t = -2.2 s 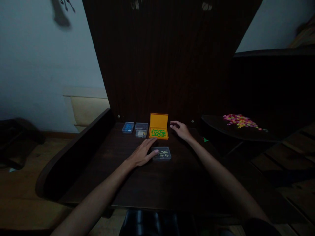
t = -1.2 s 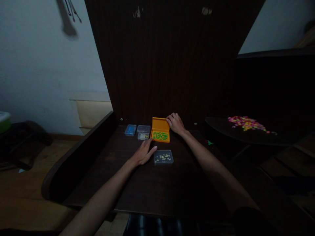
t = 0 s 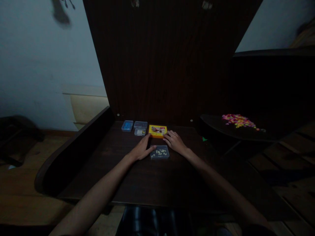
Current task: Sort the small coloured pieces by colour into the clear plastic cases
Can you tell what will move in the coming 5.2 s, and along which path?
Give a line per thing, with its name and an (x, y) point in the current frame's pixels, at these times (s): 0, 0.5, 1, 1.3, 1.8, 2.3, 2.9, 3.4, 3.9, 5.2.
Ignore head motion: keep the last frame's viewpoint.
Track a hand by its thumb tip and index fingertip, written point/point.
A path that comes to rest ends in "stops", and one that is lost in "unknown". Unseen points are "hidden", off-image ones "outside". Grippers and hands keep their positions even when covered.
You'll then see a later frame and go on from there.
yellow hinged box: (158, 131) (159, 132) (158, 131) (170, 131) (184, 131) stops
clear case with pale yellow pieces: (159, 152) (159, 152) (158, 154) (158, 154) (158, 154) (158, 154) (157, 154) (156, 151) (165, 141) (183, 126)
left hand: (156, 146)/(151, 134) (157, 150)/(154, 137) (159, 161)/(161, 151) (159, 161)/(161, 151) (159, 161)/(160, 151) (158, 161)/(160, 151) (155, 161)/(158, 145) (155, 157)/(156, 144) (148, 144)/(146, 133) (146, 141)/(144, 134)
right hand: (164, 139)/(163, 137) (163, 138)/(162, 130) (156, 137)/(152, 134) (169, 137)/(163, 133) (186, 136)/(180, 133) (186, 136)/(179, 130) (175, 139)/(171, 133) (157, 157)/(155, 149) (168, 146)/(164, 140) (185, 129)/(181, 124)

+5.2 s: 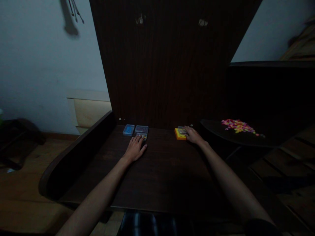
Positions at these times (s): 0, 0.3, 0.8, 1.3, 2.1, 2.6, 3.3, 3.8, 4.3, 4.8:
clear case with dark purple contents: (142, 129) (142, 129) (141, 129) (154, 134) (181, 129) (185, 128) stops
clear case with blue pieces: (128, 130) (128, 130) (128, 130) (128, 130) (128, 132) (128, 132) (128, 132) (128, 132) (128, 132) (139, 132)
left hand: (146, 145)/(145, 138) (146, 144)/(145, 139) (138, 138)/(137, 133) (133, 136)/(131, 133) (129, 137)/(125, 132) (129, 137)/(125, 133) (129, 137)/(125, 133) (129, 137)/(125, 132) (129, 137)/(126, 132) (138, 138)/(137, 131)
right hand: (185, 134)/(181, 128) (177, 130)/(175, 126) (146, 133)/(144, 128) (157, 138)/(156, 133) (184, 133)/(180, 126) (189, 132)/(185, 126) (188, 133)/(184, 126) (187, 132)/(184, 126) (187, 132)/(185, 124) (171, 139)/(169, 129)

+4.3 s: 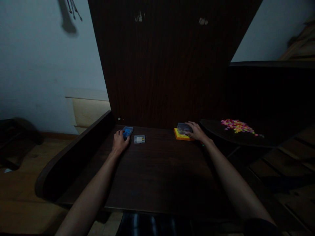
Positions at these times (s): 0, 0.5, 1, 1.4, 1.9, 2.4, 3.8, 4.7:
clear case with blue pieces: (127, 132) (139, 131) (152, 142) (164, 136) (185, 124) stops
small clear case with white label: (139, 139) (139, 139) (139, 139) (139, 139) (140, 139) (141, 139) (160, 138) (185, 120)
left hand: (128, 137)/(125, 132) (137, 138)/(136, 131) (151, 150)/(152, 141) (152, 150)/(151, 136) (142, 144)/(142, 137) (142, 144)/(142, 137) (153, 148)/(150, 135) (149, 148)/(150, 139)
right hand: (186, 132)/(184, 124) (170, 139)/(168, 129) (157, 150)/(153, 142) (170, 141)/(166, 135) (190, 129)/(187, 124) (187, 129)/(186, 124) (166, 142)/(161, 136) (189, 124)/(186, 121)

